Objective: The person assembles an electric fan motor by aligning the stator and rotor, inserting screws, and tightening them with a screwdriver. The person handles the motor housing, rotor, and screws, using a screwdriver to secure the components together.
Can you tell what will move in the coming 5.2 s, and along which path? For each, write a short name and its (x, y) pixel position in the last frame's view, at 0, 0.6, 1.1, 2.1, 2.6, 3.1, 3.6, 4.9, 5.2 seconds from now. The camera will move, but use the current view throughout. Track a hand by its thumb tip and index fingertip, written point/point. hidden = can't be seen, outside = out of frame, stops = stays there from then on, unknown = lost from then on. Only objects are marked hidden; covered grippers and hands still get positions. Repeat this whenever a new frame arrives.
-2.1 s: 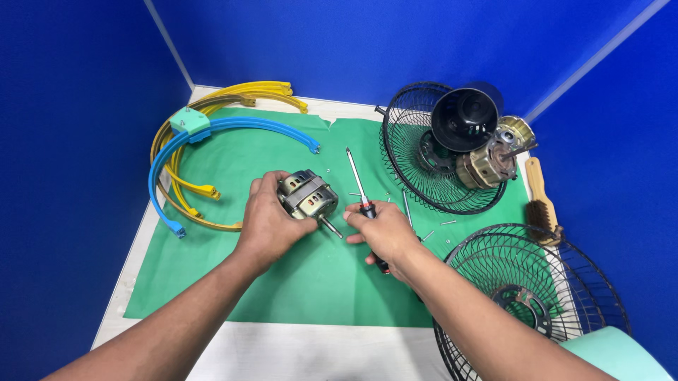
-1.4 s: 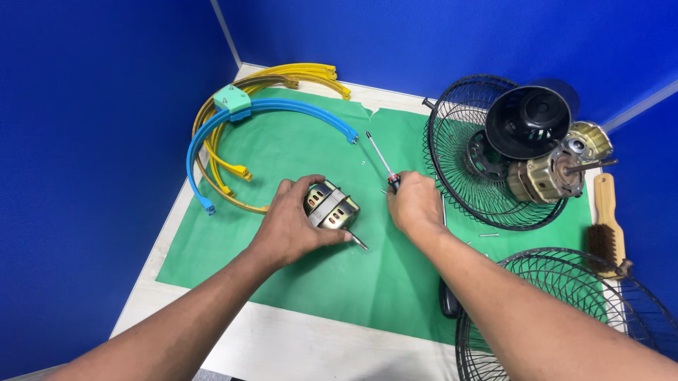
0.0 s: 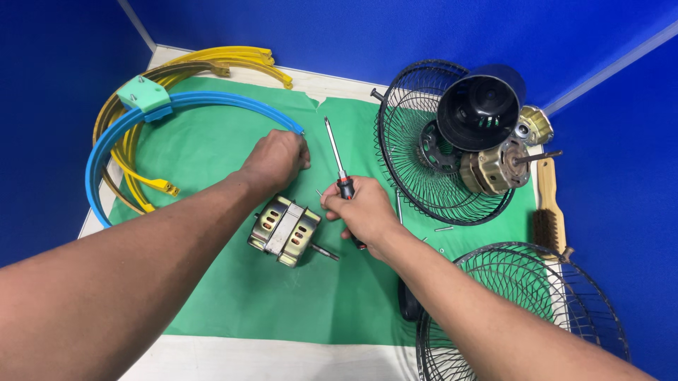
brass and silver fan motor with shiny shaft: (284, 230) (284, 230) (280, 229) (279, 231) (279, 232) (277, 232) (276, 232) (273, 224) (264, 211)
screwdriver with red and black handle: (345, 185) (337, 197) (322, 191) (319, 187) (322, 190) (320, 190) (321, 193) (321, 202) (329, 235)
long silver screw: (320, 194) (310, 214) (301, 214) (290, 212) (292, 212) (290, 213) (291, 214) (291, 220) (281, 209)
left hand: (303, 164)/(303, 164) (269, 177)/(267, 175) (266, 196)/(267, 192) (271, 200)/(270, 199) (268, 197)/(272, 189) (268, 198)/(279, 191) (270, 201)/(275, 193) (279, 248)/(277, 172) (272, 235)/(261, 160)
right hand: (326, 200)/(325, 205) (314, 216)/(315, 217) (309, 214)/(317, 216) (298, 213)/(303, 207) (299, 213)/(304, 206) (299, 214)/(304, 207) (299, 215)/(302, 209) (298, 222)/(303, 208) (325, 262)/(329, 232)

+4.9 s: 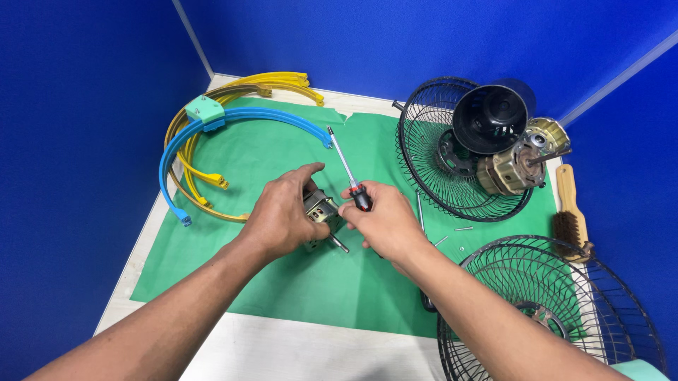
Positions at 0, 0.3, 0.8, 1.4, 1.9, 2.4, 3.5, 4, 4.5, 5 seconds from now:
brass and silver fan motor with shiny shaft: (316, 213) (308, 201) stops
screwdriver with red and black handle: (358, 193) (364, 221) (367, 238) (367, 236) (369, 236) (369, 234) (369, 235) stops
left hand: (322, 231)/(321, 167) (316, 220)/(308, 157) (316, 222)/(304, 158) (318, 221)/(305, 164) (322, 222)/(305, 164) (322, 221)/(307, 168) (317, 223)/(309, 168) (318, 222)/(310, 168) (320, 220)/(311, 169) (320, 222)/(310, 161)
right hand: (339, 209)/(342, 199) (362, 244)/(364, 220) (367, 258)/(367, 235) (367, 242)/(360, 226) (371, 234)/(361, 238) (372, 242)/(369, 235) (380, 243)/(374, 255) (378, 242)/(375, 246) (378, 234)/(363, 260) (362, 264)/(378, 256)

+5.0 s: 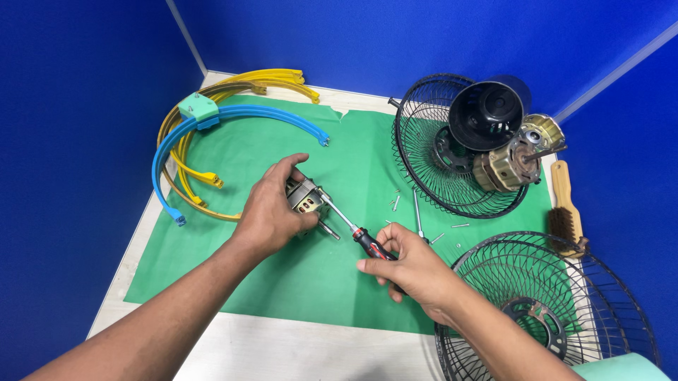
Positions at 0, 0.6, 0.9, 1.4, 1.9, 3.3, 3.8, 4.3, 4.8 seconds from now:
left hand: (314, 219)/(305, 157) (317, 213)/(304, 155) (315, 214)/(306, 158) (317, 214)/(306, 152) (319, 211)/(306, 153) (318, 215)/(305, 145) (320, 209)/(292, 138) (319, 212)/(300, 140) (318, 214)/(299, 142)
right hand: (357, 261)/(373, 253) (369, 243)/(372, 247) (371, 236)/(372, 255) (358, 259)/(372, 249) (371, 247)/(380, 239) (370, 247)/(377, 234) (364, 241)/(375, 235) (362, 235)/(368, 239) (362, 234)/(369, 244)

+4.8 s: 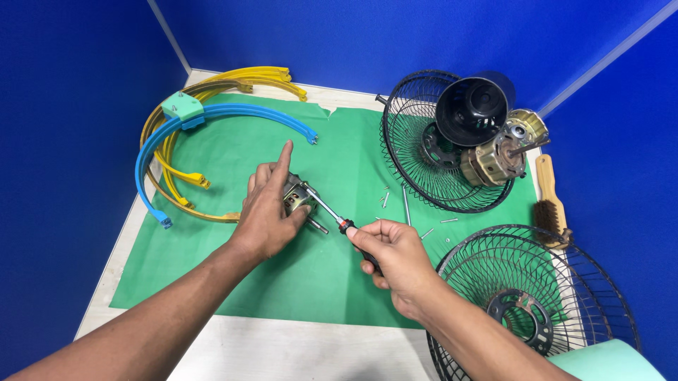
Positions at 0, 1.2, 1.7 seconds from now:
brass and silver fan motor with shiny shaft: (296, 198) (302, 201) (308, 212)
screwdriver with red and black handle: (347, 228) (373, 260) (387, 245)
left hand: (305, 213)/(285, 141) (308, 226)/(308, 174) (305, 239)/(320, 203)
right hand: (349, 231)/(357, 241) (367, 272)/(371, 272) (389, 263)/(395, 255)

